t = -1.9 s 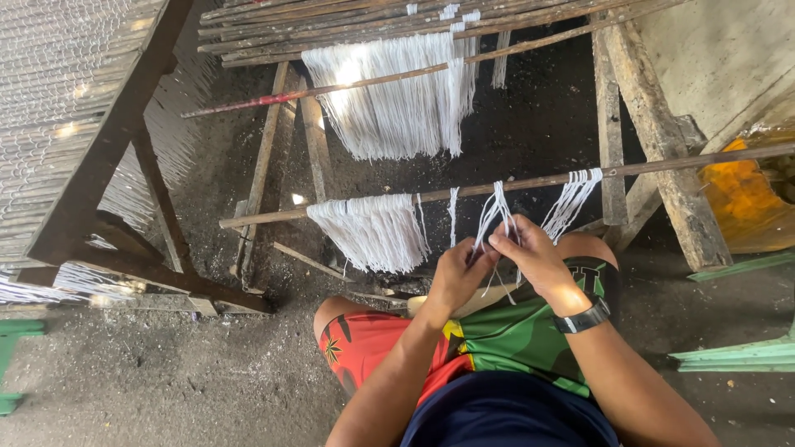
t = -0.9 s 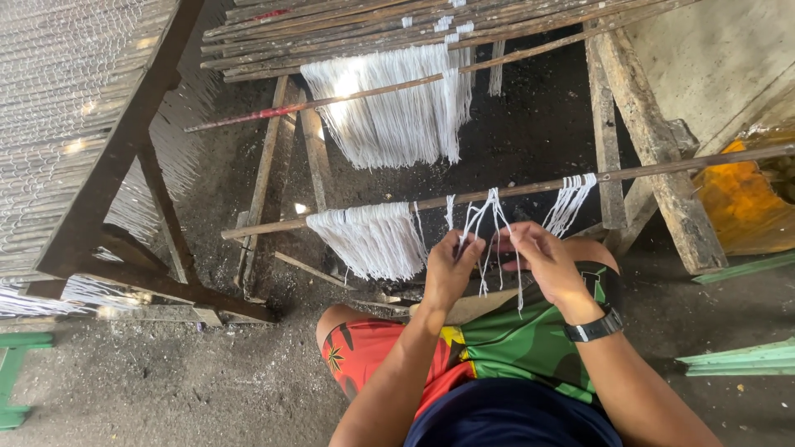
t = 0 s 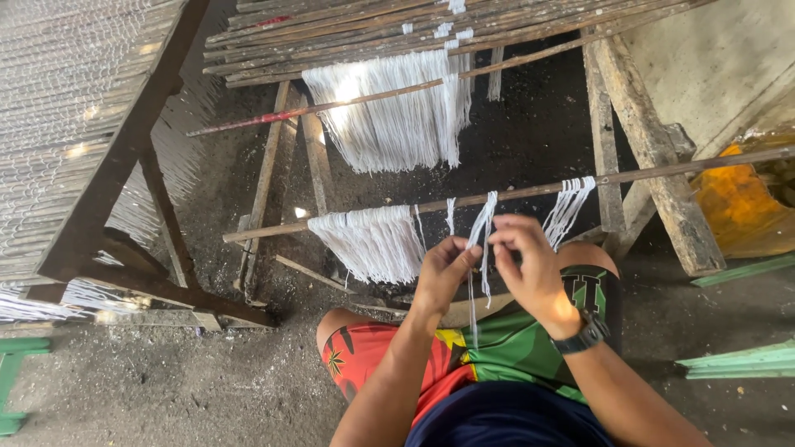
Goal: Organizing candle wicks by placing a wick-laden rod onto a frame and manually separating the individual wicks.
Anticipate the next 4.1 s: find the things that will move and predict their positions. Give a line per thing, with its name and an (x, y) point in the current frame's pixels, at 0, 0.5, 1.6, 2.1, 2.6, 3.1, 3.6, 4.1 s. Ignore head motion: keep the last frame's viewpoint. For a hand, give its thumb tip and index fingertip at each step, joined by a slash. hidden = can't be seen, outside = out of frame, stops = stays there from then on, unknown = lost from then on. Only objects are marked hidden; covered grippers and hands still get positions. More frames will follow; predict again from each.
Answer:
small bunch of white wicks: (483, 228) (474, 223) (499, 233) (494, 231) (500, 229) (499, 229) (495, 227) (488, 225)
left hand: (482, 249)/(477, 253) (461, 237)/(463, 245) (464, 255)/(457, 245) (468, 272)/(463, 246) (530, 283)/(519, 259) (514, 296)/(505, 287) (476, 280)/(483, 279) (469, 236)/(468, 223)
right hand: (499, 244)/(492, 239) (490, 208)/(493, 207) (518, 255)/(508, 249) (501, 291)/(469, 272) (534, 255)/(520, 235) (522, 259)/(507, 267) (514, 269)/(507, 260) (491, 223)/(492, 208)

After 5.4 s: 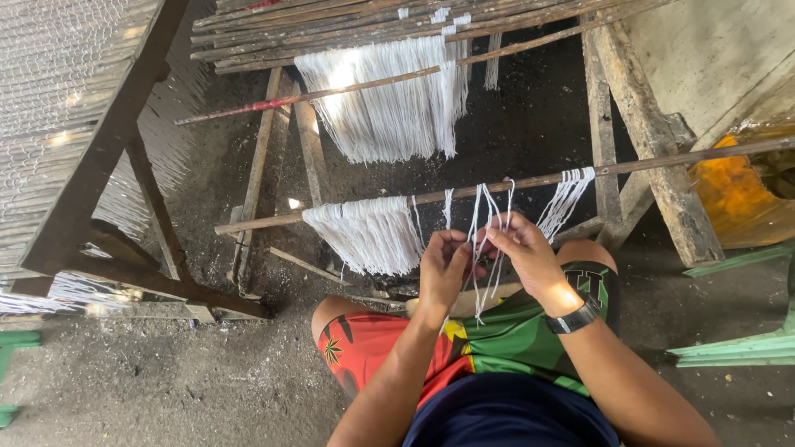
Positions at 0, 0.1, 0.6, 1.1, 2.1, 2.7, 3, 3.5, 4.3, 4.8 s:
small bunch of white wicks: (487, 223) (487, 223) (490, 221) (489, 222) (484, 228) (572, 224) (558, 212) (558, 214) (575, 215) (575, 215)
thin twisted bunch of white wicks: (448, 212) (448, 212) (448, 212) (448, 212) (448, 212) (448, 212) (448, 212) (448, 212) (448, 212) (474, 230)
left hand: (467, 246)/(464, 239) (468, 249)/(459, 240) (478, 251)/(481, 252) (485, 258)/(480, 259) (485, 310)/(487, 306) (478, 310)/(483, 301) (461, 273)/(465, 261) (381, 221)/(377, 205) (410, 209)/(412, 201) (436, 248)/(437, 239)
right hand: (486, 230)/(488, 225) (487, 233)/(492, 223) (479, 229)/(484, 214) (479, 230)/(477, 219) (483, 246)/(478, 224) (592, 207)/(581, 207) (574, 229)/(583, 221) (573, 163)/(571, 168) (493, 229)/(486, 222) (475, 222)/(476, 217)

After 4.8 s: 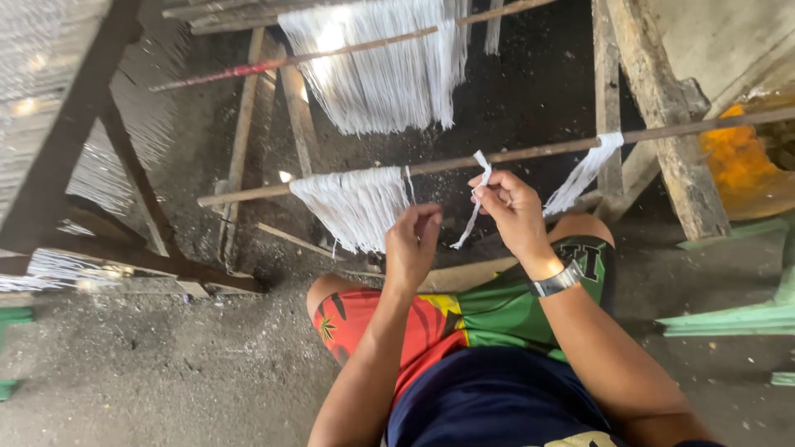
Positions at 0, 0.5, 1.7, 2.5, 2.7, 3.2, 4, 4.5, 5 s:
thin twisted bunch of white wicks: (478, 199) (487, 223) (485, 215) (480, 231) stops
left hand: (437, 219)/(437, 210) (486, 241)/(485, 233) (451, 255)/(454, 255) (471, 250)/(474, 240) (489, 253)/(486, 245) (479, 259)/(479, 252) (476, 261)/(476, 267) (493, 268)/(488, 265) (459, 260)/(460, 262)
right hand: (477, 191)/(479, 187) (488, 221)/(489, 211) (506, 247)/(504, 241) (497, 255)/(501, 238) (495, 255)/(492, 242) (490, 264)/(489, 262) (483, 259)/(485, 242) (485, 255)/(484, 248) (507, 266)/(516, 273)

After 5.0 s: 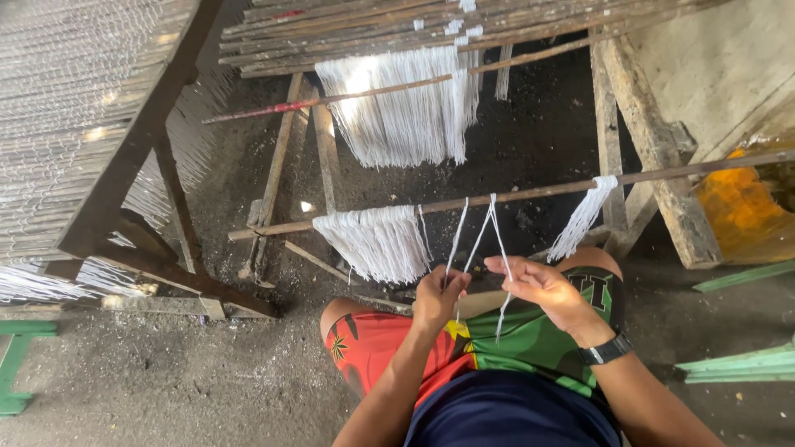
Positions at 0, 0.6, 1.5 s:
left hand: (462, 281)/(464, 284) (475, 263)/(479, 263) (480, 306)/(480, 307)
right hand: (505, 284)/(513, 291) (491, 281)/(490, 279) (490, 250)/(493, 266)

